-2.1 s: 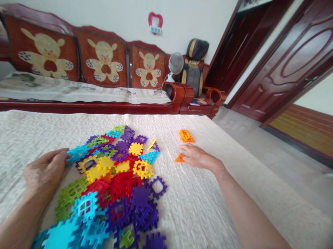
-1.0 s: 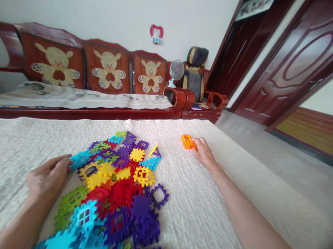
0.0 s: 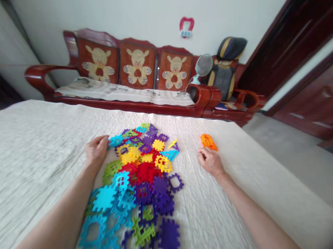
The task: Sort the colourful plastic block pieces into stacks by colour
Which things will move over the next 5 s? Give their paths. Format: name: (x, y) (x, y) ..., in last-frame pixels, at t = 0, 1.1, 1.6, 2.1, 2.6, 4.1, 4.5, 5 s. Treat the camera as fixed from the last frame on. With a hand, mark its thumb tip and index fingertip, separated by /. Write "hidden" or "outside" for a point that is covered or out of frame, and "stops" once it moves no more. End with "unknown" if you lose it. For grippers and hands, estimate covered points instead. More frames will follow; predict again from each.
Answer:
yellow square frame piece: (173, 144) (173, 144) (167, 144) (150, 141) (149, 141) (179, 139) (180, 139) (186, 139)
yellow solid square piece: (158, 145) (158, 145) (158, 145) (158, 145) (158, 145) (150, 135) (168, 160) (168, 160)
yellow square frame piece: (163, 163) (163, 163) (161, 163) (137, 167) stops
light blue triangle piece: (170, 155) (170, 155) (166, 154) (148, 157) (156, 160) stops
left hand: (107, 138)/(108, 137) (109, 142)/(113, 139) (106, 142)/(110, 137) (109, 142)/(114, 139) stops
right hand: (201, 154)/(198, 153) (202, 153)/(199, 152) (166, 157)/(168, 147) (145, 160)/(143, 153) (153, 142)/(150, 139) (148, 138)/(145, 137) (180, 144)/(181, 138) (188, 140)/(187, 138)

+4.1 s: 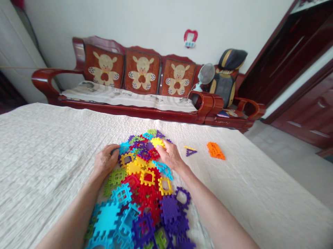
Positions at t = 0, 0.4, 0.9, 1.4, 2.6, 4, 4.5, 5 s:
yellow square frame piece: (190, 149) (189, 148) (193, 147) (183, 159) (180, 164) (189, 157) (197, 147) (199, 144)
yellow solid square piece: (158, 142) (176, 169) (176, 169) (176, 169) (177, 166) (173, 156) stops
right hand: (158, 146)/(155, 145) (189, 153)/(190, 147) (196, 148)/(194, 146) (192, 156)/(187, 148) (177, 174)/(173, 158) (189, 162)/(185, 153) (199, 151)/(194, 144) (202, 148)/(197, 144)

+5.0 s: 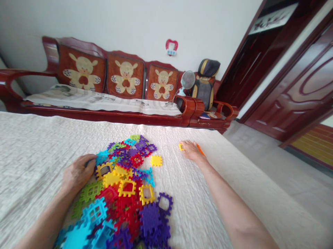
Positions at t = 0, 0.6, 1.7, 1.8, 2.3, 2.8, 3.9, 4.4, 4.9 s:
yellow solid square piece: (156, 161) (156, 161) (174, 161) (174, 161) (173, 160) hidden (184, 149) stops
yellow square frame piece: (147, 194) (147, 194) (147, 194) (147, 194) (147, 194) (147, 194) (147, 194) (148, 194) (166, 171)
right hand: (184, 149)/(180, 146) (157, 167)/(153, 158) (174, 167)/(170, 158) (174, 166)/(170, 159) (174, 162)/(172, 153) unknown

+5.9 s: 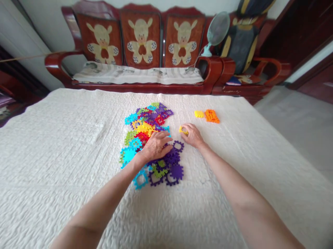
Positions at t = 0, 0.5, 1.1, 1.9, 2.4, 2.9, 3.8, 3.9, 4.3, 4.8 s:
yellow square frame piece: (184, 130) (184, 131) (184, 131) (185, 129) (199, 113) stops
yellow square block pieces: (145, 129) (145, 129) (145, 129) (145, 129) (145, 129) (145, 129) (142, 121) (142, 120) (141, 117) (168, 125)
left hand: (172, 147)/(174, 141) (185, 169)/(184, 160) (184, 178)/(183, 163) (178, 140)/(180, 131) (179, 137)/(184, 137) (180, 137)/(185, 137) (143, 122)/(138, 121) (145, 123)/(140, 121) (142, 121)/(140, 114) (158, 117)/(158, 114)
right hand: (182, 133)/(181, 128) (182, 133)/(181, 128) (183, 133)/(181, 128) (185, 131)/(183, 126) (200, 115)/(198, 110) (200, 116)/(198, 110) (186, 129)/(183, 126) (186, 129)/(183, 126) (186, 129)/(182, 126) (187, 127)/(185, 121)

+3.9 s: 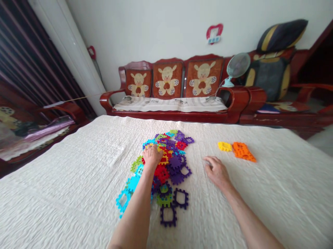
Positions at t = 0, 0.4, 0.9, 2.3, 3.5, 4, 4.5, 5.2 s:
yellow square block pieces: (158, 147) (158, 144) (186, 156) (191, 159) stops
left hand: (161, 151)/(157, 148) (158, 148)/(157, 141) (175, 147)/(175, 142) (157, 159)/(155, 152) (167, 145)/(166, 150) (172, 156)/(167, 152) (166, 150)/(164, 151) (166, 155)/(165, 155)

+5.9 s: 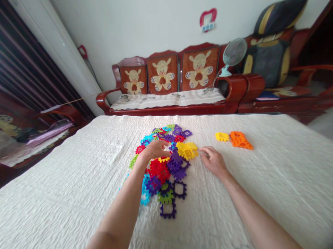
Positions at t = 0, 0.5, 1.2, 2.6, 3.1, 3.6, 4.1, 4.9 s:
yellow square frame piece: (164, 158) (180, 146) hidden hidden hidden hidden hidden hidden
left hand: (170, 153)/(169, 146) (174, 148)/(174, 142) (196, 179)/(194, 178) (156, 148)/(156, 149) (161, 145)/(160, 147) (182, 160)/(184, 161) (176, 153)/(179, 150) (151, 147)/(145, 145)

